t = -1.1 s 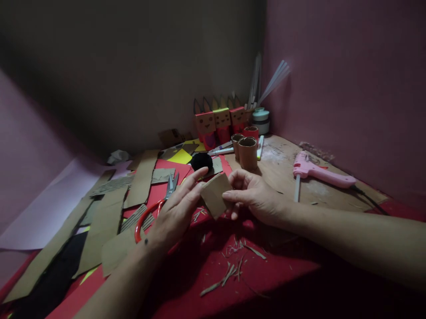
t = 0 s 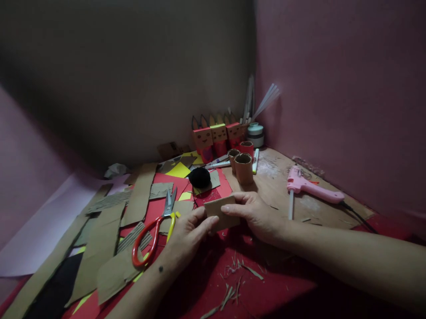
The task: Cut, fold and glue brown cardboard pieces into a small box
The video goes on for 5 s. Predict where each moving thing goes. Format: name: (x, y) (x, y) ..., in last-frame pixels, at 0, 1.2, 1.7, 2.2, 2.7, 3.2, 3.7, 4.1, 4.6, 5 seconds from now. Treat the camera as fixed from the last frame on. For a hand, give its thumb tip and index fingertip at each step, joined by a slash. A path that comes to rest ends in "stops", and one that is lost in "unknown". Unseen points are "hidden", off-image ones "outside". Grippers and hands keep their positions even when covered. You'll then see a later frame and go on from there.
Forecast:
small folded brown cardboard square: (222, 214) (220, 215) (218, 219) (219, 227) (220, 224) (220, 218) (223, 210) (223, 215) (226, 212) (227, 213)
wide creased brown cardboard strip: (100, 246) (100, 246) (100, 246) (100, 246) (71, 217) (172, 203) (203, 212) (201, 218) (206, 220) (206, 218)
left hand: (221, 217)/(223, 218) (216, 219)/(203, 238) (213, 219)/(210, 231) (81, 270)/(64, 272) (66, 225)/(63, 225) (159, 204)/(150, 195) (191, 221)/(190, 203) (188, 233)/(191, 241) (190, 239)/(197, 246) (184, 233)/(197, 216)
right hand: (220, 209)/(219, 208) (222, 202)/(222, 217) (221, 206)/(221, 219) (220, 213)/(226, 230) (221, 210)/(228, 231) (223, 204)/(222, 219) (227, 198)/(225, 213) (226, 201)/(217, 209) (227, 198)/(219, 199) (228, 198)/(218, 201)

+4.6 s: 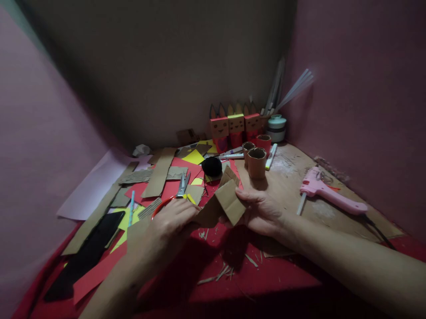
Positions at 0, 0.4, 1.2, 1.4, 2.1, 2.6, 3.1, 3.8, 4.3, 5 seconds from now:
small folded brown cardboard square: (231, 202) (232, 203) (222, 210) (217, 226) (221, 231) (219, 228) (219, 221) (226, 233) stops
wide creased brown cardboard strip: (212, 206) (212, 204) (204, 197) (208, 211) (207, 208) (191, 191) (195, 197) (201, 200) (219, 210) (218, 206)
left hand: (197, 219)/(202, 226) (191, 213)/(204, 201) (193, 207)/(199, 199) (203, 212)/(213, 209) (207, 199)/(206, 199) (186, 186)/(191, 184) (193, 189)/(194, 184) (197, 194)/(194, 181) (219, 215)/(224, 194) (217, 209)/(223, 202)
right hand: (234, 190)/(226, 189) (235, 190)/(225, 190) (227, 203)/(227, 217) (221, 219)/(222, 233) (228, 215)/(217, 222) (221, 215)/(226, 225) (221, 209)/(225, 221) (224, 199)/(218, 189) (224, 197)/(207, 204) (223, 201)/(211, 196)

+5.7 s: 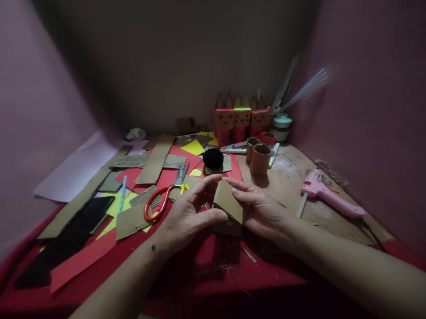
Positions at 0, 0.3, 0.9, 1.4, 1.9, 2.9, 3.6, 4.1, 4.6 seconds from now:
wide creased brown cardboard strip: (228, 201) (226, 205) (228, 202) (227, 204) (228, 205) (227, 202) (224, 203) (225, 212) (215, 206)
left hand: (228, 213)/(225, 176) (224, 214)/(225, 183) (220, 205)/(222, 180) (234, 216)/(227, 193) (222, 204)/(219, 214) (216, 201)/(212, 213) (220, 203)/(213, 214) (227, 202)/(220, 212) (214, 192)/(208, 203)
right hand: (229, 192)/(221, 179) (229, 197)/(221, 181) (226, 204)/(214, 175) (228, 196)/(214, 178) (231, 208)/(210, 185) (219, 215)/(210, 189) (222, 203)/(212, 199) (226, 192)/(212, 186) (224, 193)/(221, 215)

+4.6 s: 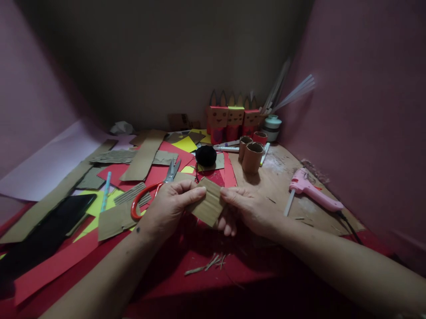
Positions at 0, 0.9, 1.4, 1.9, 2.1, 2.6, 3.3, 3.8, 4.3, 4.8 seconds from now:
wide creased brown cardboard strip: (209, 202) (212, 198) (213, 204) (211, 218) (208, 225) (215, 205) (216, 199) (215, 201) (215, 202) (216, 210)
left hand: (208, 188)/(202, 199) (209, 187)/(200, 199) (209, 194)/(196, 209) (215, 194)/(209, 212) (215, 197)/(200, 216) (218, 217)/(207, 218) (209, 200)/(212, 189) (205, 196)/(199, 202) (203, 197)/(197, 206) (211, 199)/(217, 199)
right hand: (218, 189)/(214, 212) (207, 214)/(211, 240) (217, 200)/(208, 207) (215, 204)/(215, 217) (213, 211)/(215, 224) (219, 201)/(213, 207) (219, 196)/(208, 197) (216, 198)/(206, 200) (214, 200)/(206, 201) (214, 196)/(215, 202)

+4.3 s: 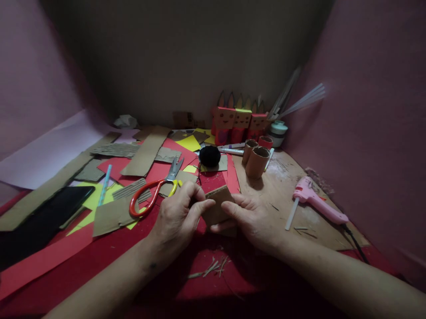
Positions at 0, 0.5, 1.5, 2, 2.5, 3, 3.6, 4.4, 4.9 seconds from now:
wide creased brown cardboard strip: (218, 205) (220, 214) (225, 197) (214, 187) (216, 189) (214, 197) (229, 221) (223, 221) (214, 218)
left hand: (206, 198)/(200, 207) (214, 202)/(220, 201) (239, 210)/(230, 191) (226, 200)/(216, 201) (225, 203)/(218, 204) (203, 184)/(205, 185) (221, 219)/(221, 184) (187, 178)/(195, 177) (174, 170)/(181, 166)
right hand: (218, 203)/(208, 203) (218, 198)/(219, 204) (232, 177)/(229, 191) (220, 199)/(220, 218) (220, 202)/(220, 218) (216, 208)/(215, 214) (240, 223)/(212, 192) (232, 224)/(208, 181) (244, 233)/(219, 210)

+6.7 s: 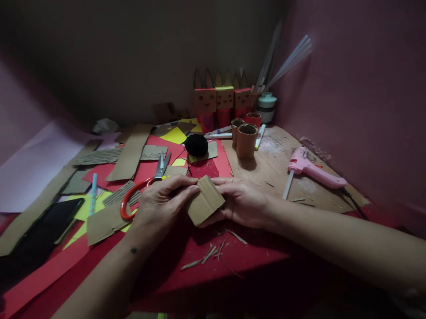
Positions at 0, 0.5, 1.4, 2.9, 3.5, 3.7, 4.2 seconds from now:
left hand: (198, 186)/(199, 187) (203, 190)/(204, 190) (207, 186)/(203, 184) (205, 193)/(211, 202) (204, 188)/(200, 205) (212, 189)/(208, 201) (216, 181)/(211, 190)
right hand: (207, 193)/(194, 188) (208, 204)/(202, 194) (208, 206)/(194, 198) (205, 215)/(191, 181) (208, 210)/(192, 195) (208, 213)/(189, 197) (208, 202)/(195, 192)

